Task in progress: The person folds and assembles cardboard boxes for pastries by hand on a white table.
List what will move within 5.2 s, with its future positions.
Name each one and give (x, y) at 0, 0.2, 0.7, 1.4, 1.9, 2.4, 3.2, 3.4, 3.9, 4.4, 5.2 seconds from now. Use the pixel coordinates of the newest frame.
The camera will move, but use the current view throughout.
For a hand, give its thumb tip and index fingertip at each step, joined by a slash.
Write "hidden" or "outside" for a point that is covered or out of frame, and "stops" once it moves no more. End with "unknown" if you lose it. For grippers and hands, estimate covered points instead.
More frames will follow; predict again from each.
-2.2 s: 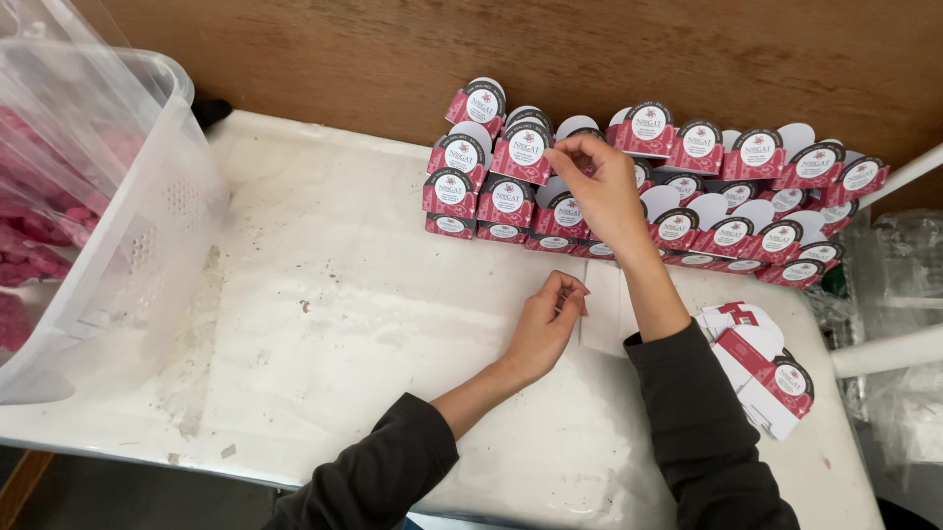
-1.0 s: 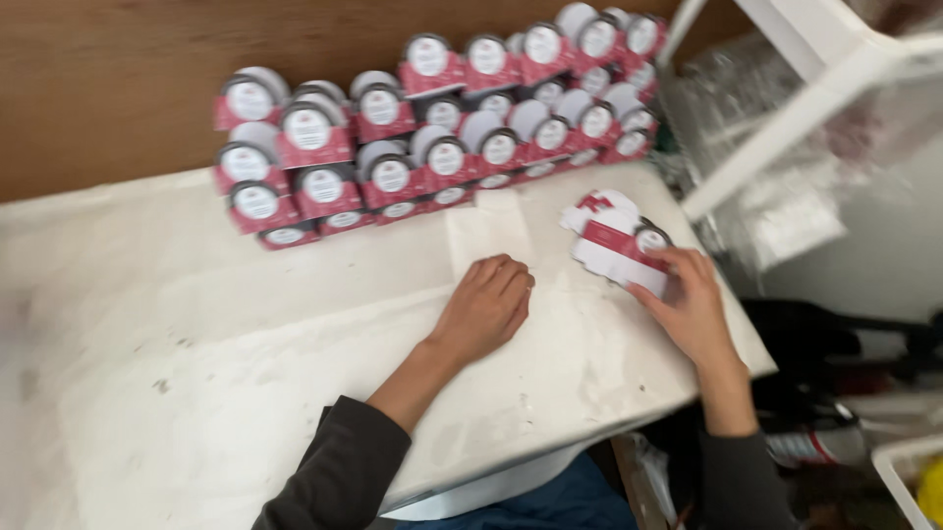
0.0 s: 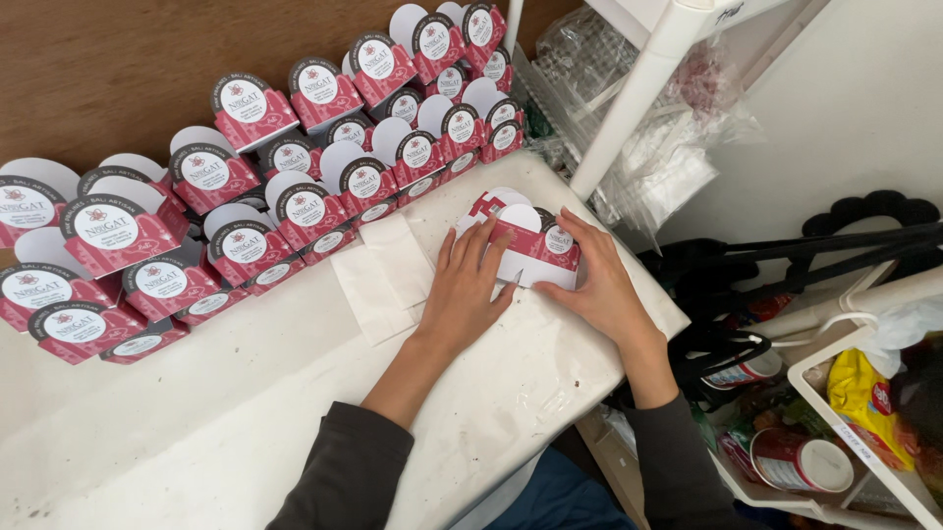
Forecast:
pink and white nougat box: (533, 247) (532, 248) (540, 261) (500, 285) (341, 324) (346, 326) (349, 328) (351, 325) (371, 303) (363, 303) (349, 311)
left hand: (508, 285)/(509, 233) (507, 284)/(509, 232) (508, 289)/(520, 240) (497, 292)/(474, 293) (311, 322)/(300, 341) (314, 333)/(302, 320) (310, 342)/(286, 294) (301, 343)/(281, 290) (333, 315)/(315, 334) (322, 307)/(321, 336) (293, 309)/(312, 322)
right hand: (535, 287)/(557, 218) (536, 290)/(556, 221) (554, 267)/(564, 225) (489, 258)/(479, 227) (340, 308)/(330, 290) (350, 331)/(337, 276) (352, 329)/(348, 266) (377, 320)/(393, 301) (379, 294)/(390, 292) (367, 299)/(374, 299) (361, 367)/(348, 289)

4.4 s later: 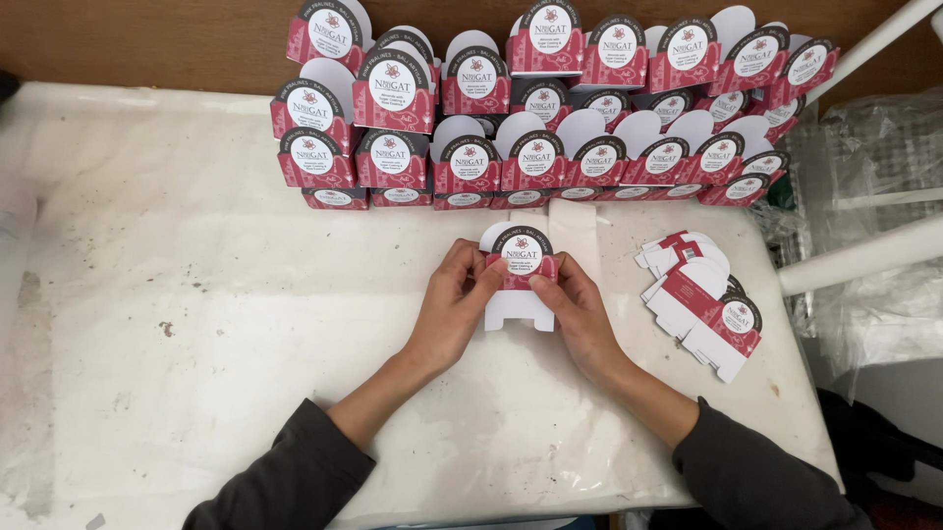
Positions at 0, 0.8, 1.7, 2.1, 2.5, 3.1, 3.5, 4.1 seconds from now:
pink and white nougat box: (519, 274) (506, 275) (488, 278) (497, 282) (551, 261) (531, 263) (525, 268) (518, 265)
left hand: (500, 260)/(481, 284) (479, 248)/(484, 268) (478, 237)/(481, 229) (481, 245)/(481, 238) (538, 306)/(524, 238) (513, 285)/(501, 235) (495, 268)/(494, 237) (494, 264)/(492, 232)
right hand: (535, 274)/(534, 277) (501, 333)/(523, 255) (508, 334)/(515, 262) (513, 309)/(529, 268) (564, 264)/(563, 234) (548, 275)/(543, 241) (503, 318)/(527, 247) (539, 286)/(528, 243)

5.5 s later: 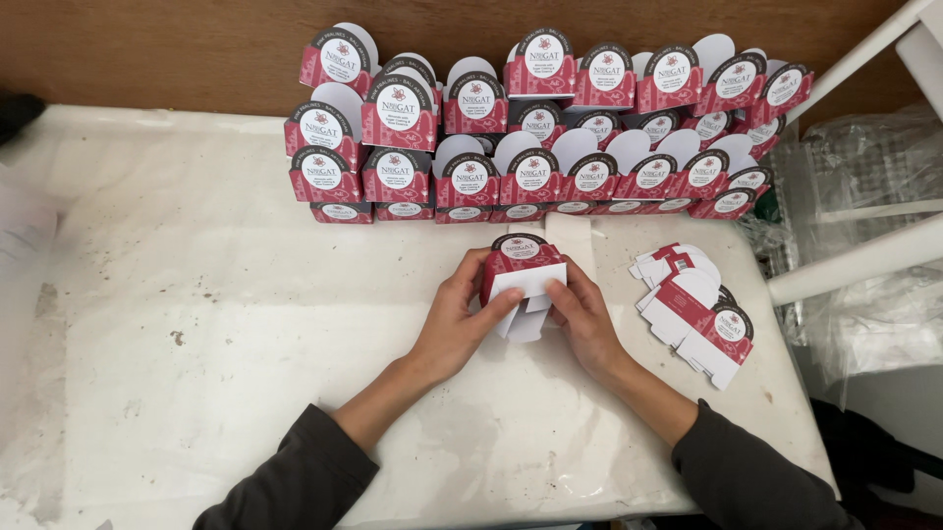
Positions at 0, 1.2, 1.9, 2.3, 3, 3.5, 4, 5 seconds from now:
pink and white nougat box: (525, 277) (539, 285) (505, 283) (523, 277) (527, 272) (523, 271) (531, 278) (508, 300)
left hand: (519, 295)/(513, 259) (543, 330)/(516, 281) (499, 287)/(501, 271) (519, 297)/(510, 273) (526, 310)/(516, 254) (504, 272)/(512, 245) (520, 297)/(518, 282) (503, 312)/(505, 244)
right hand: (556, 285)/(538, 263) (572, 291)/(543, 273) (500, 343)/(511, 275) (532, 291)/(520, 270) (550, 270)/(531, 263) (533, 296)/(524, 261) (558, 274)/(524, 276) (518, 328)/(527, 251)

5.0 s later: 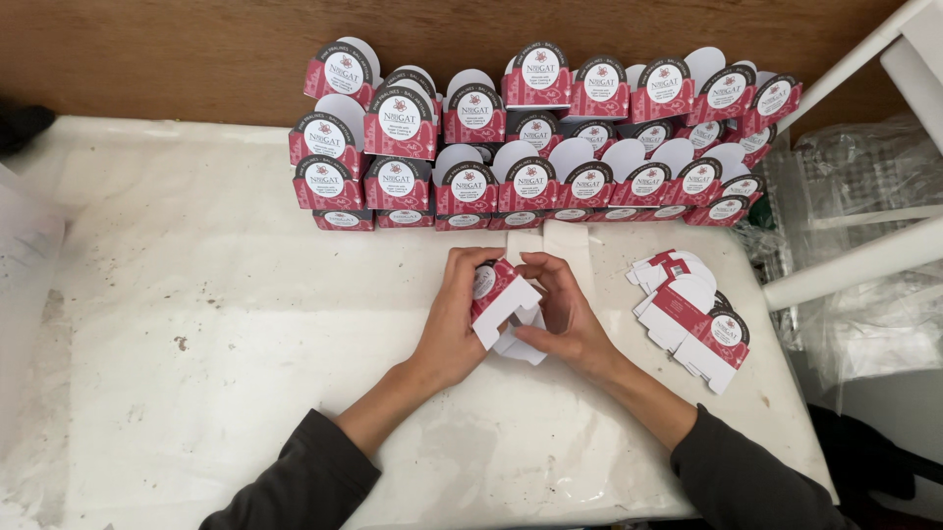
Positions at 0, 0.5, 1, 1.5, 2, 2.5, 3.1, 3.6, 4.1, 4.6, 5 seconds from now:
pink and white nougat box: (505, 305) (526, 301) (528, 306) (538, 312) (525, 295) (523, 298) stops
left hand: (500, 316)/(503, 251) (550, 356)/(506, 266) (529, 319)/(509, 269) (534, 320)/(509, 302) (529, 316)/(505, 267) (533, 314)/(513, 281) (512, 296)/(488, 281) (496, 287)/(498, 274) (502, 297)/(511, 252) (505, 311)/(519, 267) (503, 312)/(515, 267)
right hand: (515, 333)/(525, 257) (568, 278)/(541, 273) (565, 270)/(550, 270) (557, 275)/(568, 272) (572, 268)/(547, 248) (560, 277)/(555, 291) (536, 295)/(525, 263) (544, 290)/(531, 259) (534, 299)/(524, 265) (527, 293)/(552, 273) (525, 296)/(528, 280)

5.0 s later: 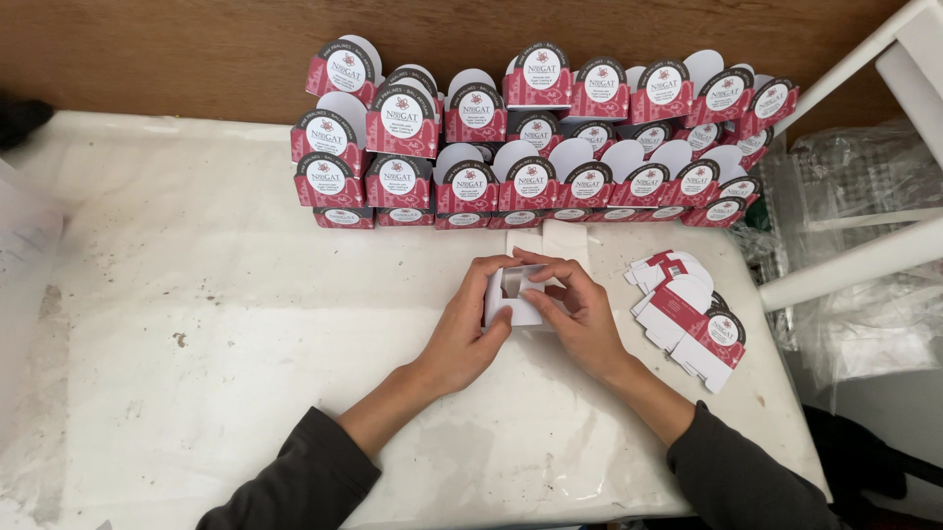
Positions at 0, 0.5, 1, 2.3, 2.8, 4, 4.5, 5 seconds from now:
pink and white nougat box: (517, 296) (518, 296) (517, 297) (519, 305) (520, 275) (517, 290) stops
left hand: (503, 310)/(515, 265) (499, 296)/(522, 259) (507, 303)/(519, 262) (505, 327)/(528, 270) (535, 322)/(499, 242) (518, 331)/(523, 260) (529, 327)/(519, 254) (520, 326)/(525, 256)
right hand: (524, 294)/(528, 279) (531, 288)/(518, 274) (520, 305)/(522, 281) (520, 306)/(515, 299) (540, 288)/(532, 253) (529, 302)/(542, 292) (547, 281)/(539, 248) (534, 290)/(532, 241)

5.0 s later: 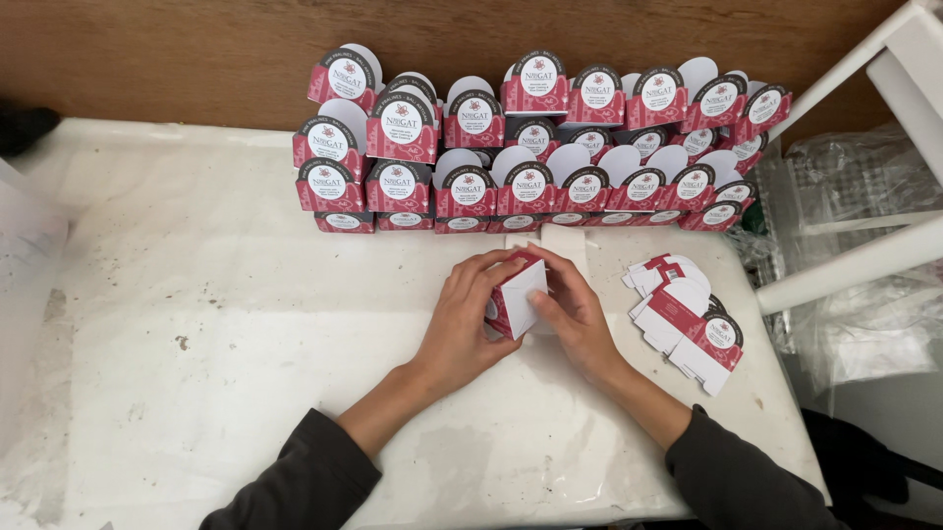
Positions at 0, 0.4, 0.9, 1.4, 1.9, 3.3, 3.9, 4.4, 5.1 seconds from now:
pink and white nougat box: (516, 294) (527, 286) (521, 265) (512, 260) (531, 164) (475, 143) stops
flat pink and white nougat box blank: (690, 328) (690, 328) (690, 328) (690, 328) (690, 328) (690, 328) (690, 328) (706, 331) (712, 330)
left hand: (519, 329)/(523, 259) (519, 320)/(496, 236) (507, 290)/(485, 253) (487, 273)/(476, 288) (466, 269)/(474, 276) (464, 268)/(473, 275) (604, 361)/(598, 327) (668, 366)/(687, 301) (665, 350)/(687, 286)
right hand: (532, 293)/(530, 245) (533, 295)/(561, 260) (538, 280)/(550, 238) (545, 279)/(537, 251) (543, 199)/(543, 194) (533, 158)/(528, 139) (696, 382)/(734, 316) (676, 373)/(718, 307) (692, 366)/(741, 308)

